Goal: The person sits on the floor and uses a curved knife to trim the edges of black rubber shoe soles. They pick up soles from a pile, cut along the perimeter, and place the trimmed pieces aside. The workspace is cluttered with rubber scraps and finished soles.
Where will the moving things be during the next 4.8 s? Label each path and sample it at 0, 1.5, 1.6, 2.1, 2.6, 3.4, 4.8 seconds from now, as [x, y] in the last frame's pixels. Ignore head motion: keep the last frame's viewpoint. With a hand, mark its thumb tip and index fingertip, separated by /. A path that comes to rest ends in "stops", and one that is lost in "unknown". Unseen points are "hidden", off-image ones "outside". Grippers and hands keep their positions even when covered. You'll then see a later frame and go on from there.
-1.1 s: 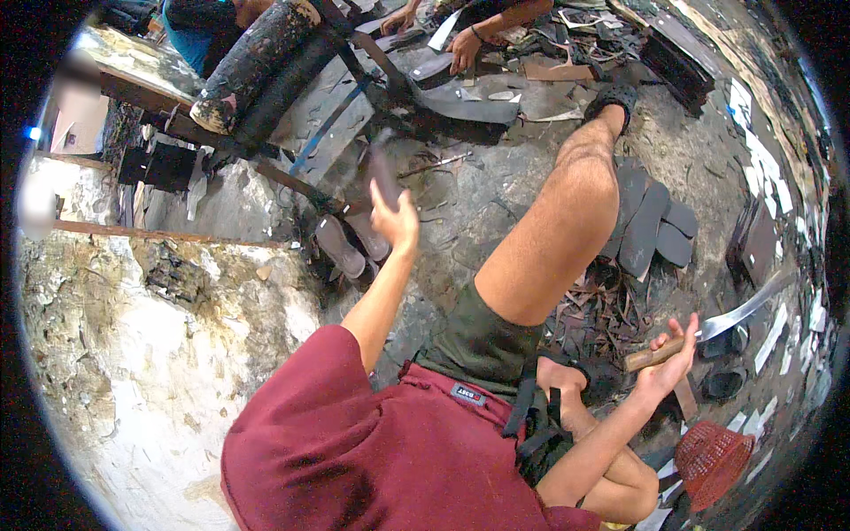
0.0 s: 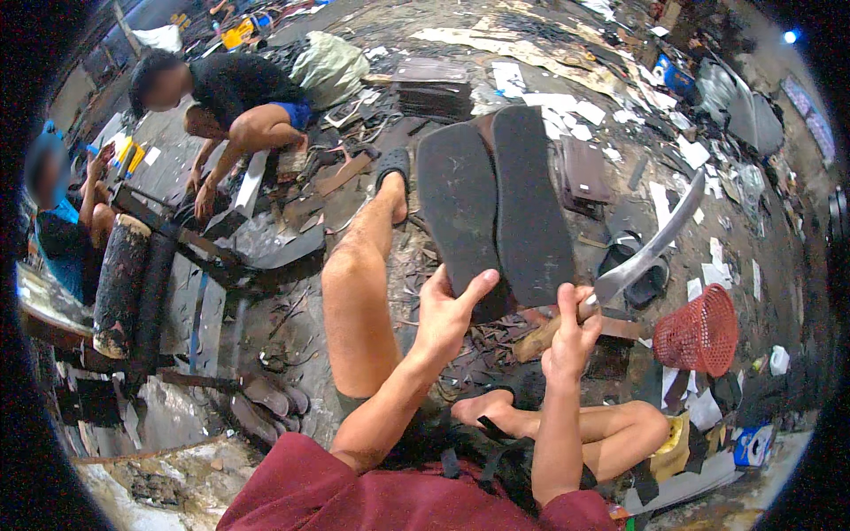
curved knife with wooden handle: [611, 283] hidden [418, 207] [414, 283] [411, 357] [470, 278] [470, 303]
black rubber sole: [461, 212] [413, 273] [409, 273] [410, 278] [393, 407] [301, 232] [418, 302]
black rubber sole: [531, 206] [476, 257] [476, 254] [489, 266] [478, 390] [534, 331] [506, 333]
left hand: [495, 269]/[467, 244] [437, 300]/[427, 286] [437, 299]/[426, 286] [435, 326]/[423, 304] [388, 335]/[400, 329] [269, 276]/[264, 262] [450, 332]/[443, 310]
right hand: [560, 293]/[570, 302] [443, 328]/[451, 306] [442, 323]/[451, 300] [452, 287]/[456, 260] [455, 418]/[461, 399] [478, 317]/[467, 312] [518, 375]/[518, 341]

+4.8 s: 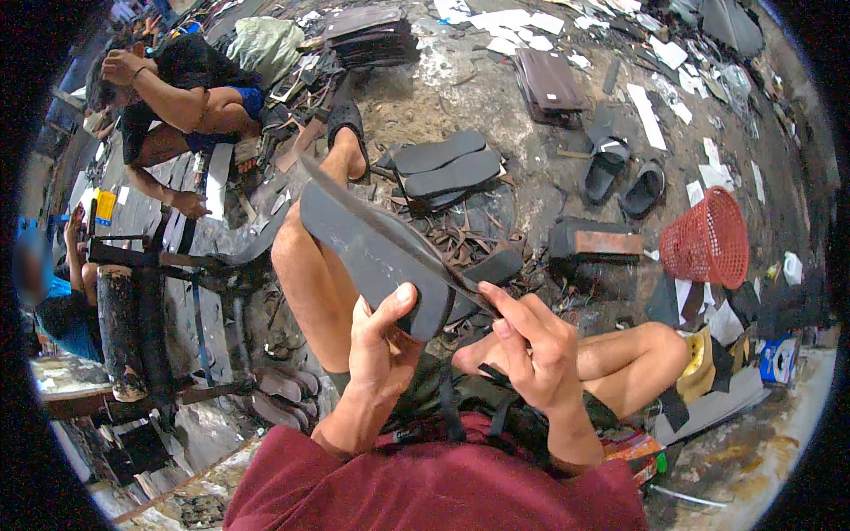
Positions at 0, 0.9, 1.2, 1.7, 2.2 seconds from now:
curved knife with wooden handle: [422, 250] [419, 283] [351, 187] [408, 307] [406, 324]
black rubber sole: [375, 259] [370, 281] [381, 281] [371, 380] [382, 400]
left hand: [403, 288]/[400, 262] [384, 312]/[392, 303] [405, 320]/[405, 306] [355, 287]/[375, 285] [398, 339]/[401, 326]
right hand: [496, 322]/[487, 284] [477, 328]/[463, 298] [400, 241]/[390, 210] [476, 356]/[461, 328] [502, 351]/[483, 322]

